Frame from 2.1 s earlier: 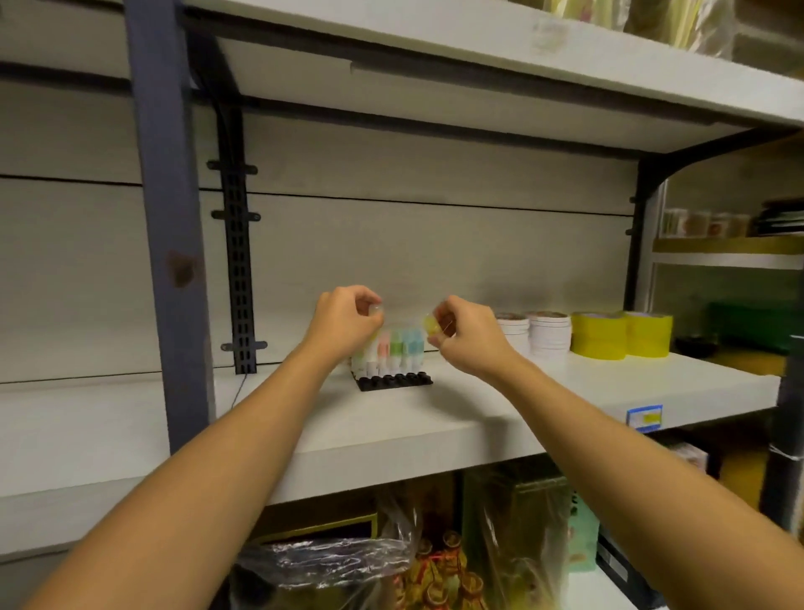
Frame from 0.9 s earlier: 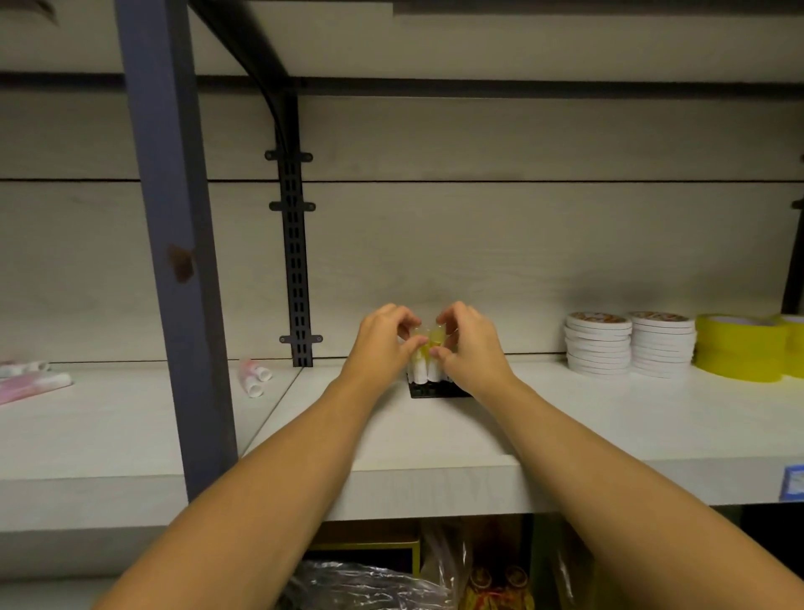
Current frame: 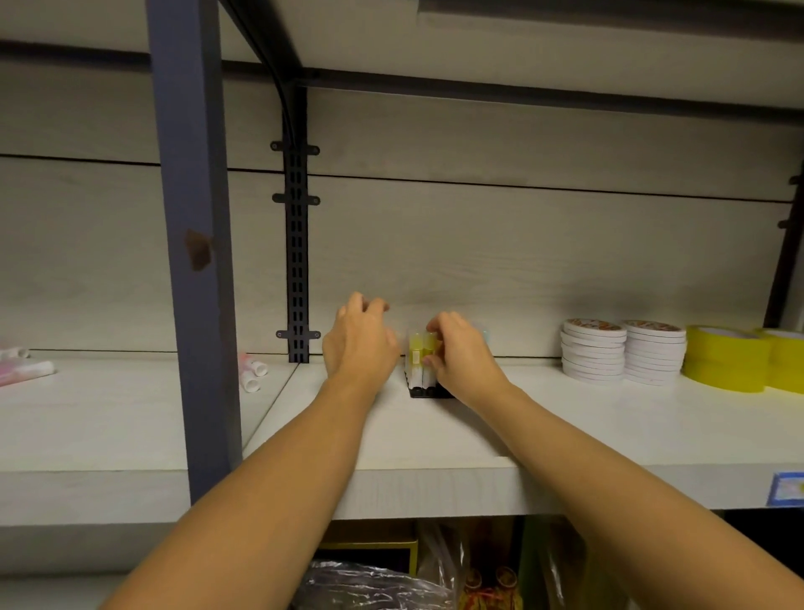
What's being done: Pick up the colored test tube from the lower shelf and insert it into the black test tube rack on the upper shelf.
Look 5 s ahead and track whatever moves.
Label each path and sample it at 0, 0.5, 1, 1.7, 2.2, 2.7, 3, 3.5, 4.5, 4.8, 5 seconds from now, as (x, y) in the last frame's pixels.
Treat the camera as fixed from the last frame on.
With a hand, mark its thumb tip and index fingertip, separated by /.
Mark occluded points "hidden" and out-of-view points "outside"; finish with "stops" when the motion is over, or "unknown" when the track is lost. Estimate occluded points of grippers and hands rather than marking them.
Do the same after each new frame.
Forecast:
left hand: (378, 325)/(382, 305) (370, 350)/(369, 330) (370, 380)/(378, 376) (100, 500)/(115, 460) outside outside outside outside outside outside outside
right hand: (429, 355)/(431, 333) (434, 358)/(431, 335) (505, 401)/(495, 372) (337, 473)/(307, 420) (59, 535)/(26, 481) outside outside outside outside outside outside

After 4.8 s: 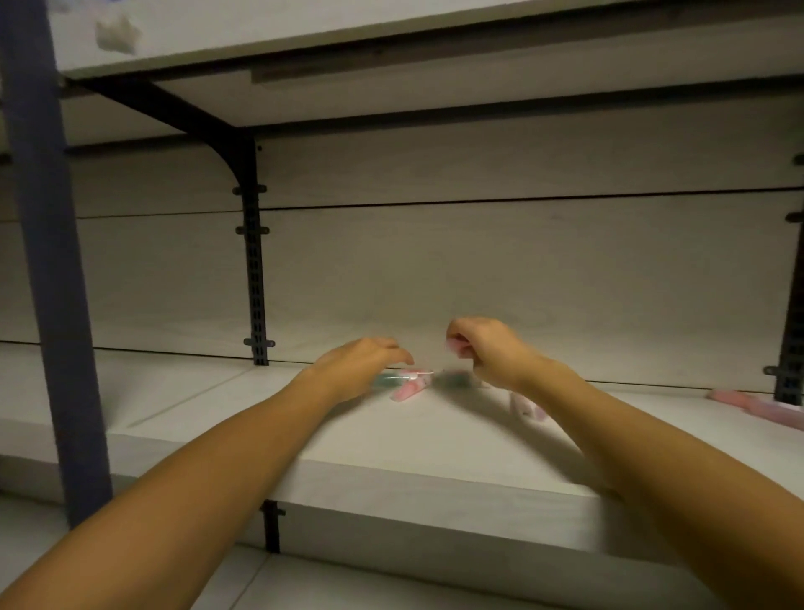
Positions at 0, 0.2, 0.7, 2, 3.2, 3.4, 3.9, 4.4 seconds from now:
pink-capped tube: (457, 345) (480, 336) (510, 332) hidden outside outside outside outside
pink-capped tube: (410, 389) (409, 387) (447, 343) outside outside outside outside outside
left hand: (369, 373)/(408, 366) (394, 390)/(410, 393) (449, 346)/(440, 352) outside outside outside outside outside
right hand: (483, 357)/(459, 353) (512, 349)/(484, 343) (543, 343)/(513, 338) outside outside outside outside outside

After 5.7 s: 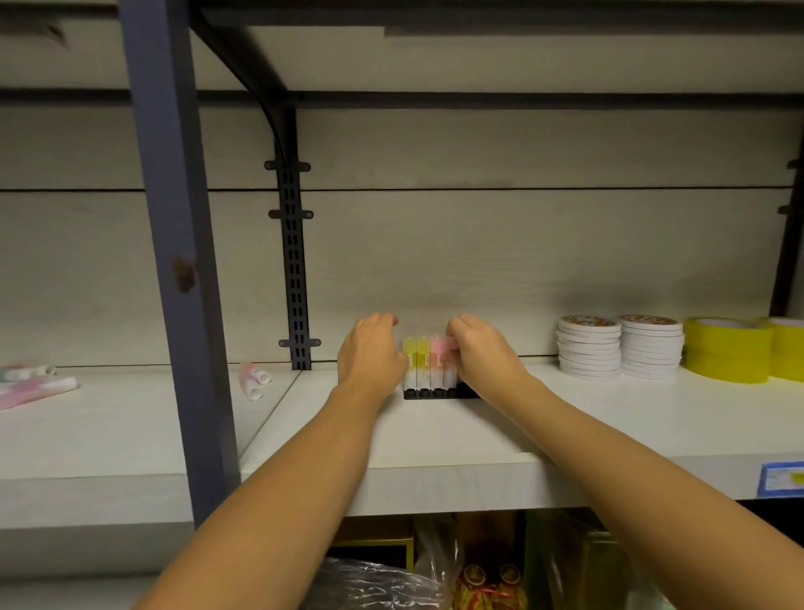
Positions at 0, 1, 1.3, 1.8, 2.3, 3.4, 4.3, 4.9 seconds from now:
left hand: (387, 348)/(391, 315) (324, 442)/(321, 439) (151, 494)/(162, 463) outside outside outside outside outside
right hand: (464, 353)/(459, 348) (458, 410)/(438, 389) (367, 434)/(333, 407) (87, 506)/(81, 487) (25, 440)/(31, 433) outside outside outside

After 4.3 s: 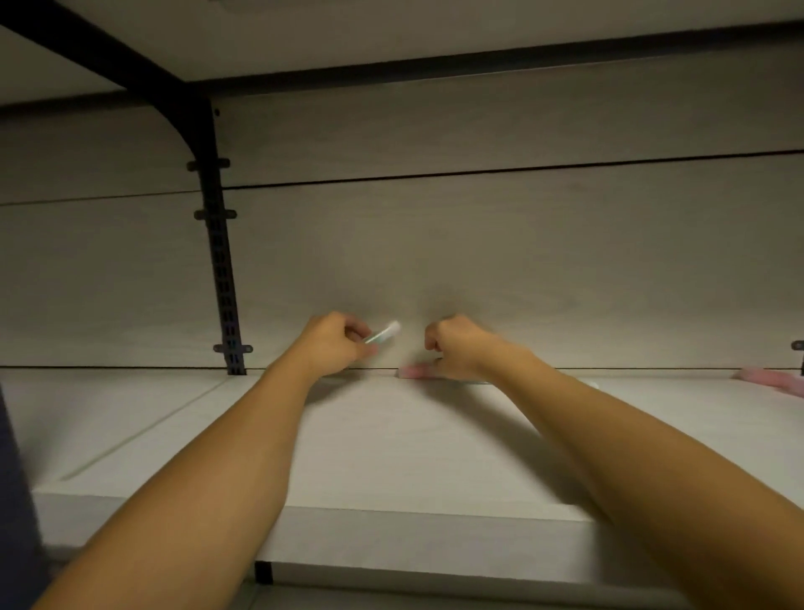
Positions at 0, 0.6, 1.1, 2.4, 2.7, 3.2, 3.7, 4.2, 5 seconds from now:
blue-capped tube: (382, 335) (367, 327) (420, 313) outside outside outside outside outside outside
pink-capped tube: (416, 372) (416, 378) (490, 330) hidden hidden outside outside outside outside
left hand: (375, 350)/(370, 341) (371, 321)/(354, 307) (418, 319)/(422, 290) unknown
right hand: (410, 376)/(433, 353) (411, 373)/(421, 369) (524, 344)/(490, 331) unknown

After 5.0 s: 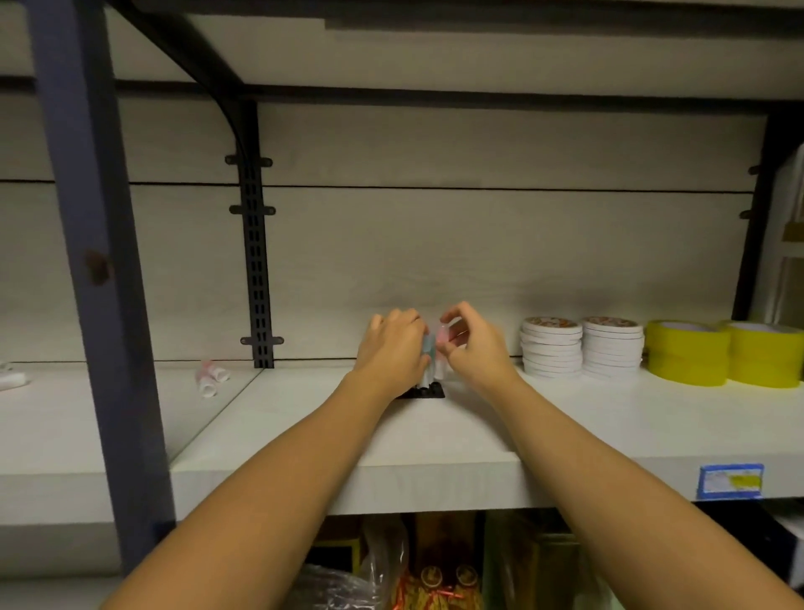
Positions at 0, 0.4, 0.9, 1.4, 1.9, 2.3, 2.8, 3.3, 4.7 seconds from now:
left hand: (430, 348)/(426, 328) (415, 343)/(422, 315) (394, 340)/(399, 315) (323, 410)/(326, 384) (92, 490)/(109, 464) outside outside outside outside
right hand: (444, 343)/(443, 328) (435, 354)/(440, 338) (437, 362)/(441, 324) (455, 402)/(446, 367) (241, 462)/(220, 432) outside outside outside (4, 369)/outside

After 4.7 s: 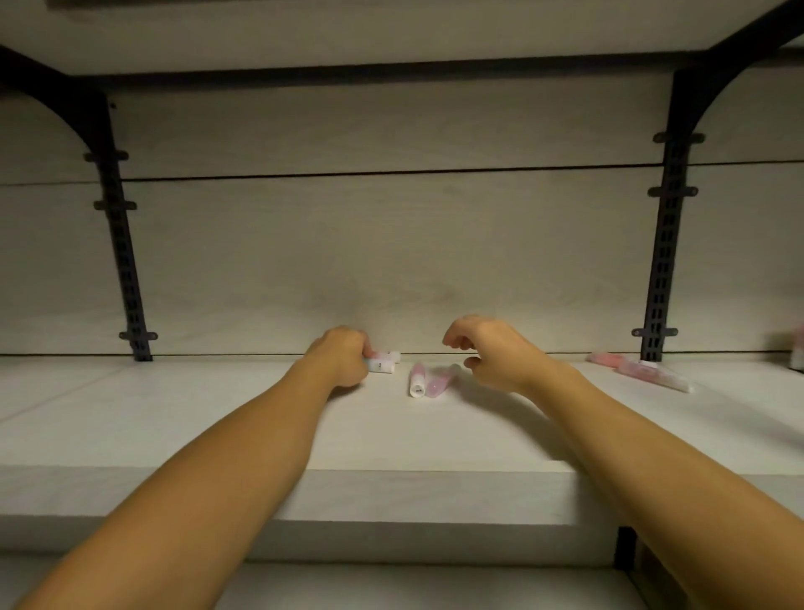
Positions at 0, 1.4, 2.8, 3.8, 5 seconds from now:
blue-capped tube: (378, 366) (385, 333) outside outside outside
purple-capped tube: (441, 382) (523, 335) outside outside outside
left hand: (352, 361)/(369, 354) (386, 322)/(375, 308) outside outside outside
right hand: (476, 361)/(452, 345) (522, 335)/(527, 338) outside outside outside

